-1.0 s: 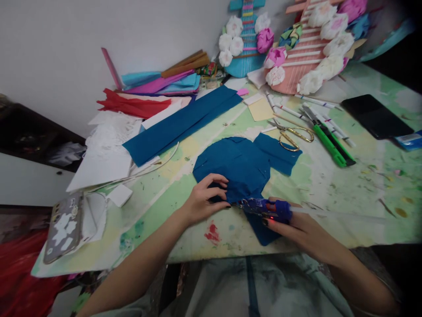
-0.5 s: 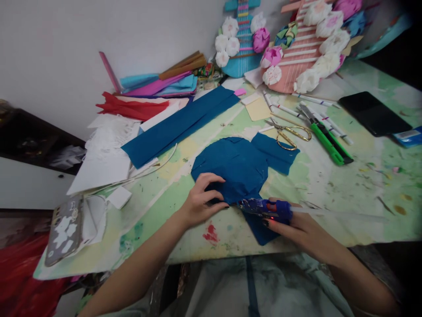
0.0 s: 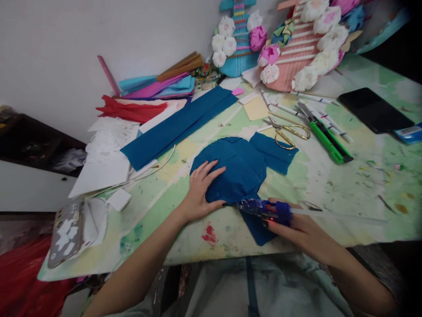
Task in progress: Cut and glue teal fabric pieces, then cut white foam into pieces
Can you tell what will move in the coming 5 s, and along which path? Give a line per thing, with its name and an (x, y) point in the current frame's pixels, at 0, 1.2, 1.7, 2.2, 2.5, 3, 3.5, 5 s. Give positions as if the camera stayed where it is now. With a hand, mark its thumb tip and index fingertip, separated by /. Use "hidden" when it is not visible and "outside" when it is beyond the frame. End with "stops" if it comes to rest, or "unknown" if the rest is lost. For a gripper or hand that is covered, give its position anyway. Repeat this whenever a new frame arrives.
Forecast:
blue hot glue gun: (269, 210) (276, 215) (278, 213) (294, 219) (282, 213) (270, 217) (278, 215) (394, 228)
left hand: (229, 204)/(226, 169) (231, 213)/(222, 165) (231, 208)/(228, 171) unknown
right hand: (266, 222)/(257, 220) (273, 227)/(265, 212) (274, 226)/(265, 214) (288, 231)/(280, 217) (277, 222)/(275, 222) (267, 223)/(271, 229) (273, 219)/(281, 229) (361, 230)/(361, 222)

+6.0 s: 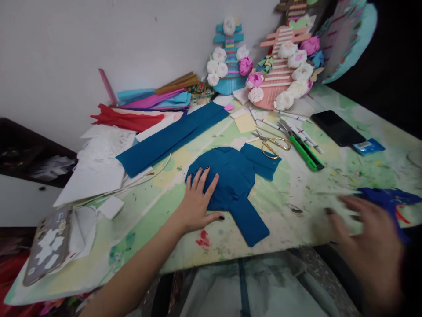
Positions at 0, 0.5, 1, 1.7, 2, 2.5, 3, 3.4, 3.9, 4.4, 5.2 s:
teal guitar-shaped cutout: (224, 180) (224, 179) (225, 178) (208, 131) (216, 160) (217, 170) (217, 171) (214, 173) (213, 174) (215, 170) (225, 163)
left hand: (224, 215)/(218, 174) (223, 207)/(214, 171) (219, 207)/(216, 175) (170, 139)/(166, 134) (184, 146)/(186, 147) (185, 159)/(182, 155) (180, 158)/(182, 153) (155, 148)/(165, 157) (174, 139)/(177, 148) (157, 147)/(160, 153) (172, 154)/(176, 160)

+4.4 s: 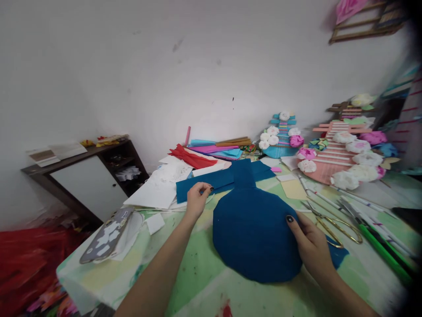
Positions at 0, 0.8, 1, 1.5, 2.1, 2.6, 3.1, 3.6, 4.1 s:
teal guitar-shaped cutout: (256, 229) (267, 225) (265, 227) (264, 231) (275, 221) (258, 215) (237, 193) stops
left hand: (212, 187)/(212, 192) (220, 197)/(221, 202) (225, 197)/(222, 204) (227, 204)/(226, 209) (215, 205)/(217, 205) (189, 198)/(197, 196) (164, 206)/(162, 206) (169, 214)/(167, 215) unknown
right hand: (287, 216)/(280, 209) (298, 216)/(293, 209) (297, 217)/(292, 210) (294, 218)/(289, 212) (303, 214)/(300, 211) (284, 209)/(280, 204) (268, 219)/(264, 200) (323, 229)/(317, 225) (337, 231)/(331, 228)

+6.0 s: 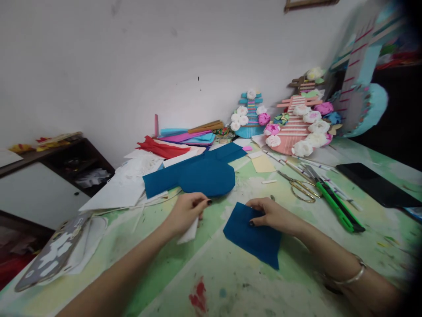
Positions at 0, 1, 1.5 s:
small teal fabric piece: (253, 235) (270, 194) (270, 194)
small white foam square: (189, 232) (221, 229) (223, 233)
left hand: (212, 199)/(211, 207) (235, 208)/(230, 203) (239, 214)/(240, 210)
right hand: (250, 219)/(247, 213) (239, 213)/(235, 212) (243, 210)/(241, 215)

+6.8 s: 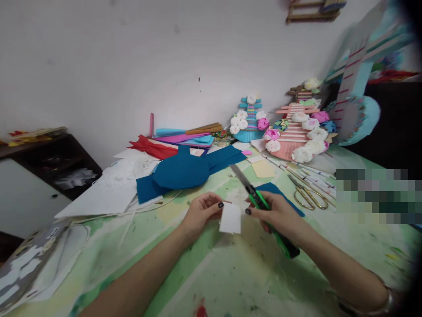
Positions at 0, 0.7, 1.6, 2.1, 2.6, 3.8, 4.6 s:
small white foam square: (231, 218) (225, 211) (223, 216) stops
green utility knife: (265, 210) (265, 205) (254, 229) (254, 231) (254, 233) (256, 226) (254, 232)
left hand: (226, 203)/(221, 203) (228, 211)/(223, 203) (227, 216)/(228, 212) (228, 217)/(227, 213) (231, 222)/(228, 216) (229, 222)/(228, 212) (227, 218)/(227, 216)
right hand: (250, 208)/(253, 205) (249, 215)/(250, 209) (243, 234)/(260, 238) (244, 234)/(259, 239) (242, 239)/(260, 241) (245, 233)/(264, 236) (244, 234)/(264, 240)

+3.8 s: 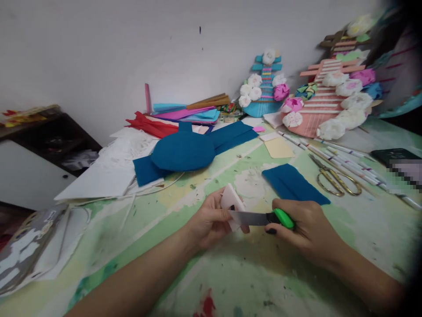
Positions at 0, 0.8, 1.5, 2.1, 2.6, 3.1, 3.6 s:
small white foam square: (233, 206) (234, 207) (236, 209) (237, 212) (237, 212) (236, 209) (242, 216)
green utility knife: (275, 217) (272, 224) (270, 230) (271, 229) (272, 227) (274, 224) (272, 229)
left hand: (242, 214)/(240, 201) (240, 210)/(239, 205) (242, 213)/(237, 206) (243, 216)/(238, 210) (241, 217)/(238, 209) (240, 217)/(239, 212) (247, 226)/(247, 214)
right hand: (261, 227)/(284, 229) (261, 228)/(284, 234) (259, 238)/(279, 238) (259, 241)/(279, 236) (261, 230)/(281, 232) (261, 232)/(284, 232) (260, 241)/(279, 237)

